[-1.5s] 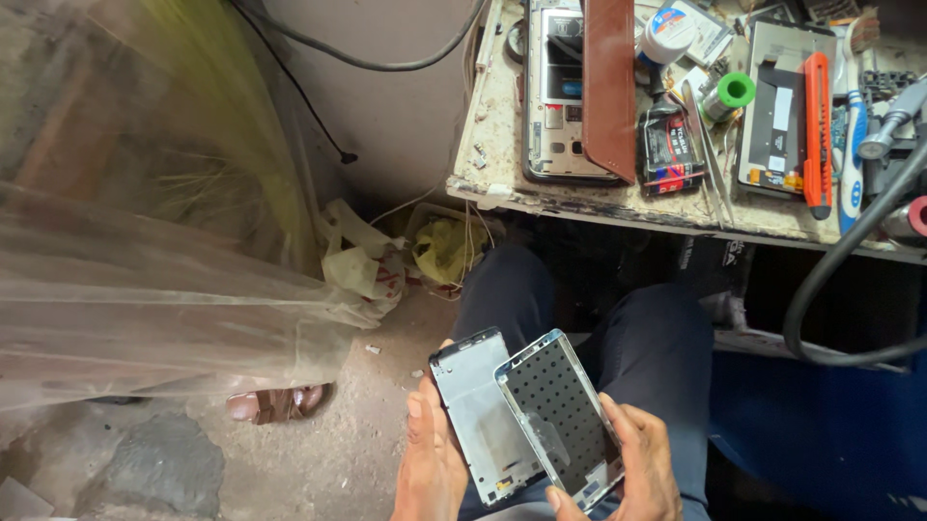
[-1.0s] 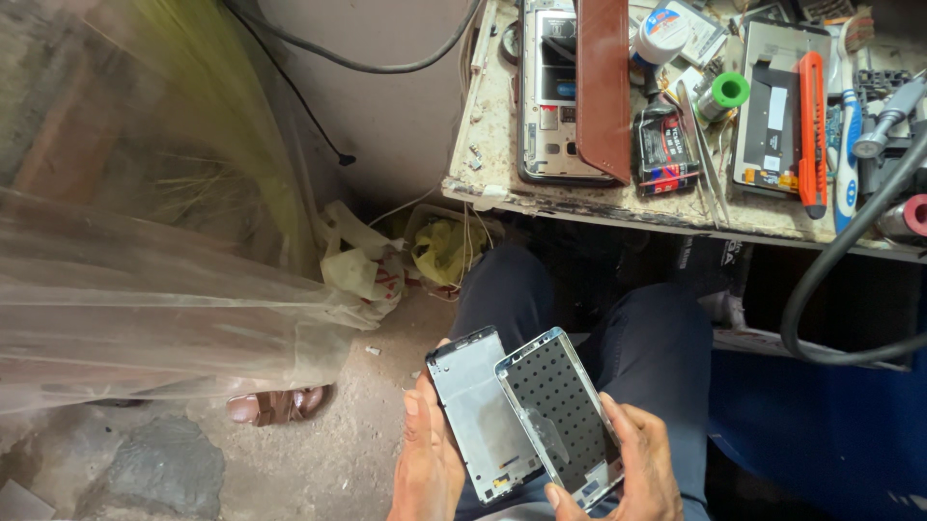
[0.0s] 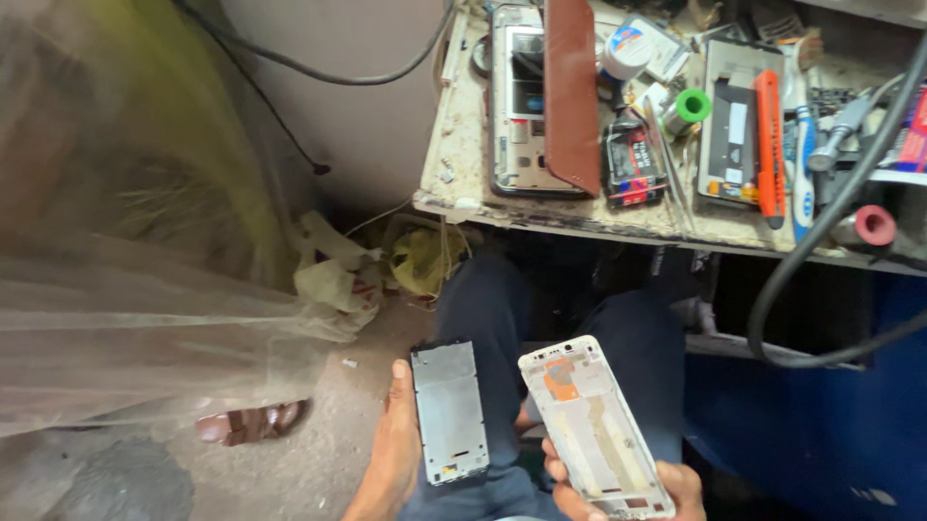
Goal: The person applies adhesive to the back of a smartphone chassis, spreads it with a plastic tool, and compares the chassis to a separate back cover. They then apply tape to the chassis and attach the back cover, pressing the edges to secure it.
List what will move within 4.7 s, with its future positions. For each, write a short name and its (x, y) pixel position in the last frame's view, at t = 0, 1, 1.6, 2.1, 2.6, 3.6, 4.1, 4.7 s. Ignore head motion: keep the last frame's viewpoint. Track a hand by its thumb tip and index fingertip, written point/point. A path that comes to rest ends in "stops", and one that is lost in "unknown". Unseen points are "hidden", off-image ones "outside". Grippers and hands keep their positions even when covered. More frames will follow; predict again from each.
white phone frame with dotted black face: (595, 431) (607, 438) (585, 431) (582, 441) (641, 446) (590, 448) (594, 476) (583, 484)
orange utility knife: (769, 149) (769, 149) (769, 149) (769, 149) (769, 149) (769, 149) (772, 134) (891, 212)
left hand: (397, 366)/(450, 365) (444, 371)/(421, 350) (447, 368)/(408, 341) (542, 377)/(563, 373) (632, 441)/(589, 376) (561, 406)/(559, 394) (573, 426)/(576, 402) (565, 418)/(571, 400)
right hand: (659, 469)/(548, 443) (623, 482)/(565, 433) (571, 500)/(639, 418) (573, 509)/(615, 425) (668, 470)/(579, 424) (665, 444)/(632, 405) (777, 176)/(820, 143) (906, 298)/(896, 254)

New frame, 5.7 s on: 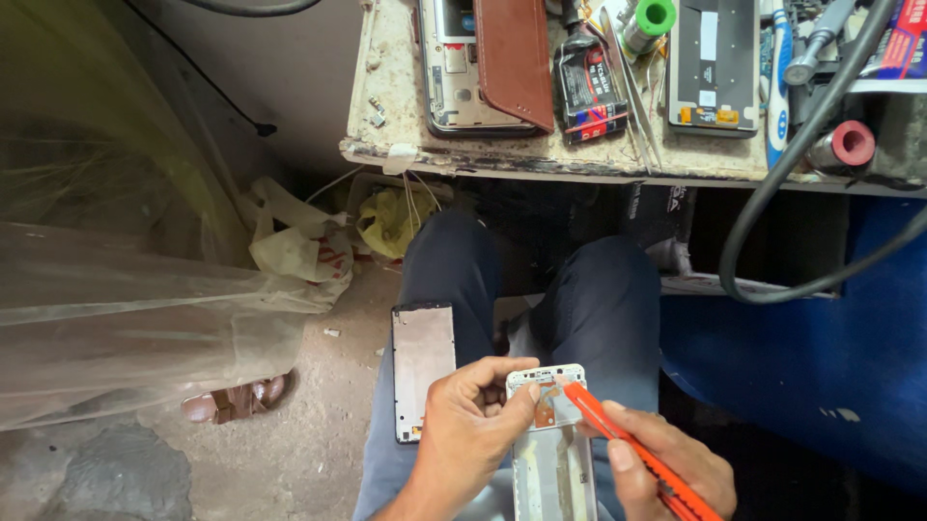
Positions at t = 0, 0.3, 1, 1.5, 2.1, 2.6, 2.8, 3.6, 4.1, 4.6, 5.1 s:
white phone frame with dotted black face: (552, 449) (553, 451) (551, 454) (556, 457) (558, 454) (557, 455) (557, 455) (557, 459) (521, 432) (514, 437) (533, 447)
orange utility knife: (640, 454) (627, 454) (608, 454) (647, 452) (657, 448) (626, 450) (626, 450) (631, 454) (703, 435) (649, 443) (621, 442)
left hand: (536, 391)/(537, 371) (538, 394)/(536, 371) (539, 401)/(535, 374) (539, 408)/(540, 377) (536, 402)/(541, 375) (536, 403)/(540, 375) (538, 405)/(542, 376) (535, 410)/(542, 379) (500, 346)/(533, 327) (476, 370)/(569, 333) (495, 385)/(570, 343)
right hand: (620, 441)/(616, 404) (608, 436)/(602, 406) (595, 442)/(588, 417) (623, 431)/(609, 406) (666, 448)/(635, 404) (626, 457)/(613, 417) (626, 458)/(613, 418) (626, 456)/(613, 418) (738, 445)/(695, 391) (663, 444)/(637, 401) (626, 438)/(605, 405)

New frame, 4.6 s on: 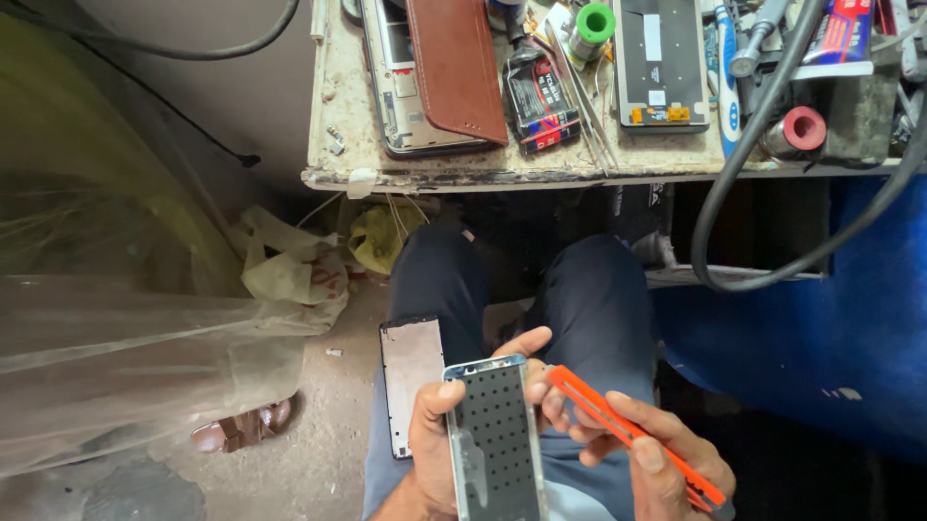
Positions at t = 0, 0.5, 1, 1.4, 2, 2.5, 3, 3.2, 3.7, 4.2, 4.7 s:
white phone frame with dotted black face: (494, 443) (515, 451) (514, 454) (513, 455) (509, 458) (499, 457) (414, 441) (430, 446) (446, 450) (452, 456) (501, 467)
orange utility knife: (637, 439) (609, 440) (608, 443) (638, 425) (652, 424) (775, 336) (668, 23) (630, 26) (635, 92) stops
metal tweezers: (579, 97) (579, 97) (579, 97) (579, 97) (579, 97) (579, 97) (579, 97) (579, 97) (574, 88) (660, 6) (631, 195)
left hand: (450, 379)/(544, 335) (473, 392)/(547, 346) (473, 393)/(548, 352) (476, 387)/(547, 354) (475, 387)/(546, 359) (436, 384)/(530, 358) (296, 408)/(408, 348) (332, 413)/(438, 366) (354, 387)/(451, 351) (368, 392)/(459, 358) (449, 427)/(529, 382)
right hand: (648, 438)/(622, 397) (611, 435)/(591, 403) (614, 436)/(593, 406) (636, 424)/(629, 396) (645, 419)/(646, 393) (736, 317)/(727, 307) (637, 45)/outside (594, 50)/outside (586, 110)/(605, 93) outside/(666, 11) (787, 68)/(765, 66)

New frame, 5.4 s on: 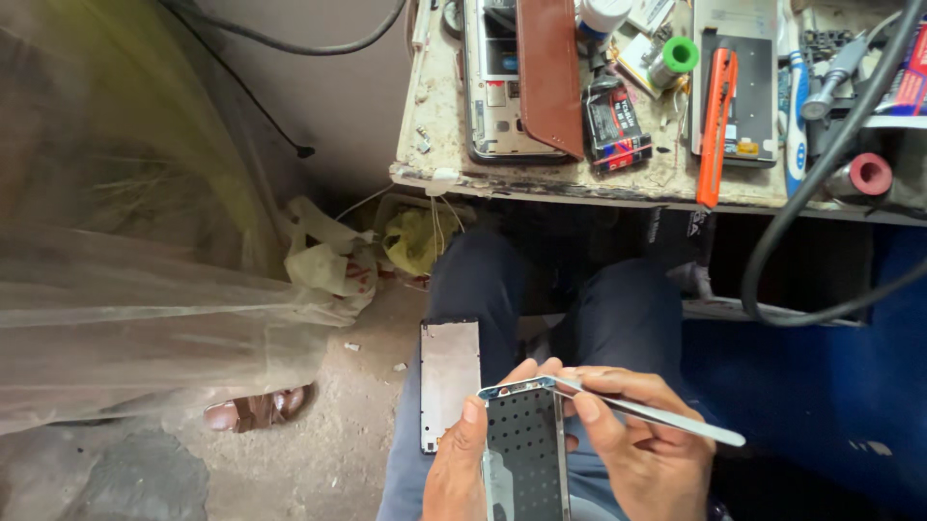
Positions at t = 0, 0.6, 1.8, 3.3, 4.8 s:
black-edged silver phone chassis: (450, 385) (450, 385) (450, 385) (450, 385) (454, 359)
white phone frame with dotted black face: (523, 457) (529, 459) (528, 459) (600, 332) hidden
metal tweezers: (645, 412) (631, 431) (610, 460) hidden (715, 113)
left hand: (463, 394)/(530, 365) (478, 401)/(531, 374) (486, 407)/(520, 376) (419, 367)/(381, 327) (420, 358)/(429, 334)
right hand: (588, 397)/(591, 377) (566, 409)/(568, 388) (544, 414)/(554, 397) (621, 337)/(621, 331) (736, 139)/(763, 122)

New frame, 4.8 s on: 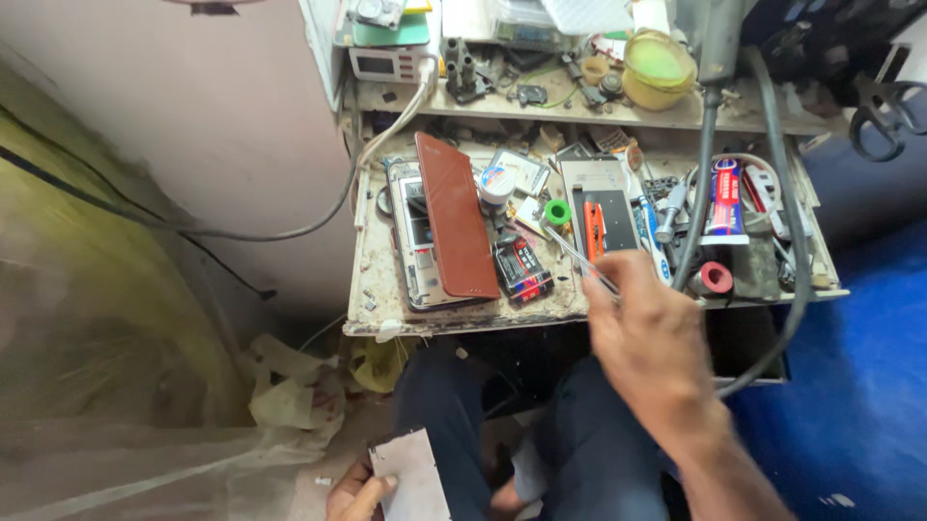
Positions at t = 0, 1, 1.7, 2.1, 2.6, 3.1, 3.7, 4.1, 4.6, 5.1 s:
black-edged silver phone chassis: (411, 485) (409, 488) (421, 499) (421, 519) (393, 493) (371, 507) (371, 498) (368, 503) (363, 501) (369, 495)
metal tweezers: (577, 258) (549, 247) stops
phone display panel with orange flex cable: (603, 211) (609, 212) (787, 204) (638, 409) (521, 469) (568, 472) (546, 504) (503, 518) (499, 519) (529, 505)
left hand: (386, 482)/(394, 454) (391, 488)/(397, 453) (383, 477)/(412, 452) (342, 467)/(435, 434) (310, 467)/(371, 397) (272, 488)/(347, 394) (277, 476)/(352, 385) (285, 488)/(350, 391) (278, 484)/(340, 391) (268, 464)/(342, 388)
right hand: (589, 282)/(606, 267) (614, 250)/(663, 212) (813, 247)/(789, 246) (687, 419)/(611, 395) outside/(554, 425) outside/(572, 426) outside/(530, 440) outside/(501, 425) outside/(489, 427) outside/(506, 427)

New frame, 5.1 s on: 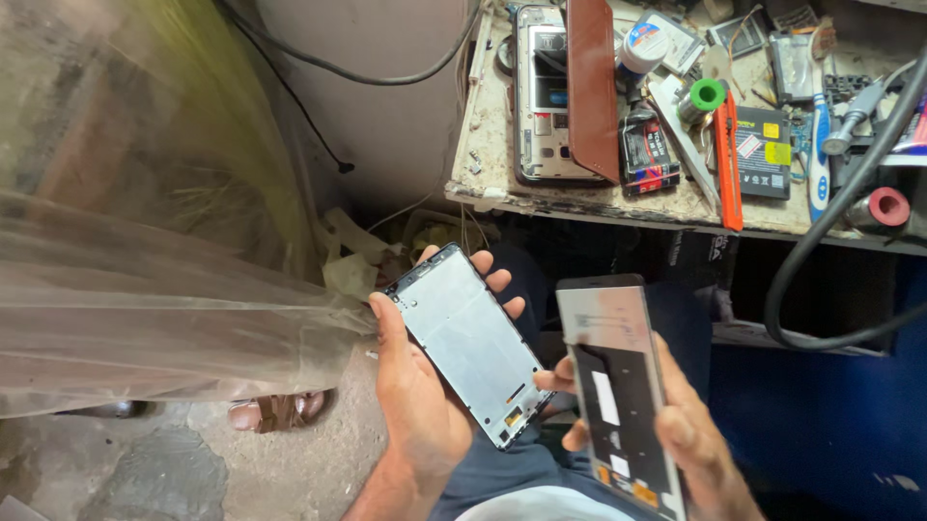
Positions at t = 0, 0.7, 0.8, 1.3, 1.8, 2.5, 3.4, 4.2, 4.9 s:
black-edged silver phone chassis: (472, 346) (466, 346) (467, 345) (464, 344) (470, 349) (466, 351) (464, 356) (465, 358) (461, 384)
phone display panel with orange flex cable: (620, 397) (563, 406) (554, 411) (557, 411) (614, 397) (551, 407) (686, 359) (564, 390) (810, 208)
left hand: (370, 300)/(442, 249) (380, 314)/(433, 251) (381, 314)/(432, 252) (380, 316)/(429, 251) (372, 293)/(444, 252) (377, 299)/(437, 251) (371, 294)/(464, 272) (372, 298)/(444, 263) (434, 316)/(490, 349)
right hand: (664, 409)/(598, 324) (590, 422)/(563, 320) (587, 427)/(564, 323) (584, 425)/(563, 324) (656, 408)/(593, 308) (571, 437)/(551, 319) (766, 351)/(639, 313) (591, 399)/(551, 312) (868, 185)/(821, 166)

